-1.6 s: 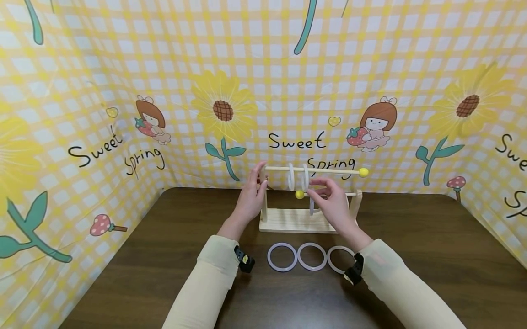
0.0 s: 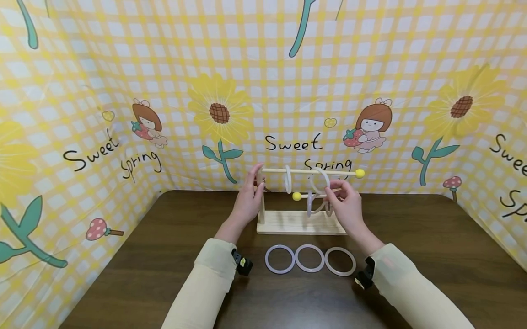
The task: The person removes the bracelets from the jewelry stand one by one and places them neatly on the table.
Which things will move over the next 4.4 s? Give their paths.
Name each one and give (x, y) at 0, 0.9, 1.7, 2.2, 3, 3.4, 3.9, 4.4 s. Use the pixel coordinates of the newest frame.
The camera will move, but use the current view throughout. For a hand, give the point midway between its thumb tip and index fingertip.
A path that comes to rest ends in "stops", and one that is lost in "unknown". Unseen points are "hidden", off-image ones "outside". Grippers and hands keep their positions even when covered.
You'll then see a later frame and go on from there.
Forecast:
white bracelet: (319, 180) (337, 181) (343, 181) (347, 179) (360, 177) (373, 177) (388, 183) (384, 205)
right hand: (316, 186) (333, 185) (340, 184) (345, 182) (359, 180) (371, 180) (387, 186) (385, 199)

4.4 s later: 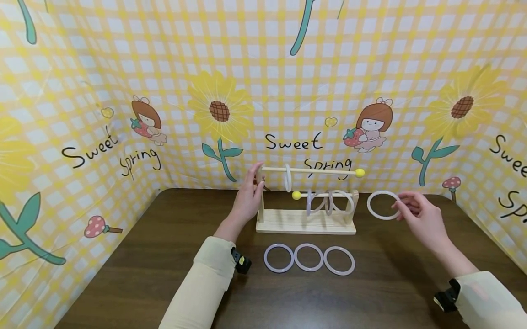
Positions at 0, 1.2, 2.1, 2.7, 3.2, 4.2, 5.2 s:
white bracelet: (384, 205) (372, 252) (370, 263) stops
white bracelet: (288, 178) (288, 178) (288, 178) (288, 178) (288, 178) (288, 178) (304, 179)
right hand: (385, 199) (361, 239) (357, 250) (349, 229) (320, 208) (283, 185) (297, 186)

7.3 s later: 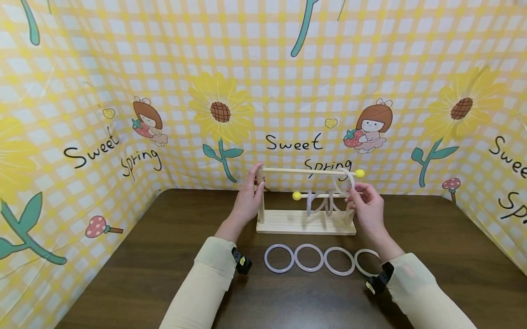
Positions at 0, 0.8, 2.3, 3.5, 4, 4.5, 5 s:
white bracelet: (344, 183) (348, 183) (373, 183) (336, 225) (308, 251) (289, 277) (284, 289)
right hand: (340, 188) (348, 185) (371, 189) (337, 221) (306, 242) (285, 263) (279, 272)

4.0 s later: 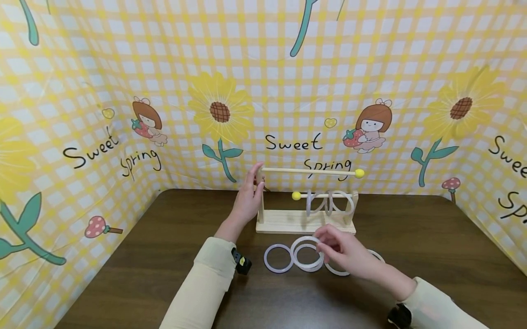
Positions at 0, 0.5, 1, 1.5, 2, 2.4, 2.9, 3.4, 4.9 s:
white bracelet: (307, 251) (289, 277) (284, 289) (285, 299) (280, 294) (279, 290) stops
right hand: (305, 242) (284, 263) (278, 272) (279, 281) (278, 279) (278, 277) (284, 257) (296, 237) (300, 210)

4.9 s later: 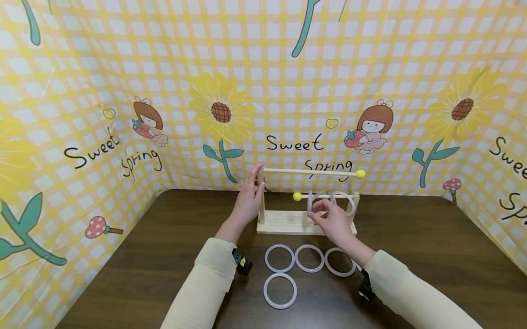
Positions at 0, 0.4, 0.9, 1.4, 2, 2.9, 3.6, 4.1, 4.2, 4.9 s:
lavender bracelet: (310, 204) (309, 204) (306, 204) (301, 205) (294, 206) (303, 214) (314, 225) (316, 240) (316, 244) (319, 273)
right hand: (301, 211) (300, 210) (297, 209) (295, 210) (293, 212) (306, 212) (316, 218) (317, 231) (316, 234) (313, 258)

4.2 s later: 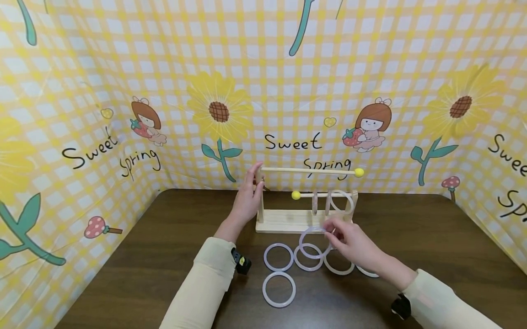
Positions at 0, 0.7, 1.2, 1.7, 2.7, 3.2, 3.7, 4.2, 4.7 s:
lavender bracelet: (315, 243) (317, 272) (317, 282) (317, 290) (312, 289) stops
right hand: (314, 233) (311, 256) (310, 266) (310, 273) (309, 273) (308, 268) (310, 234) (314, 213) (311, 210)

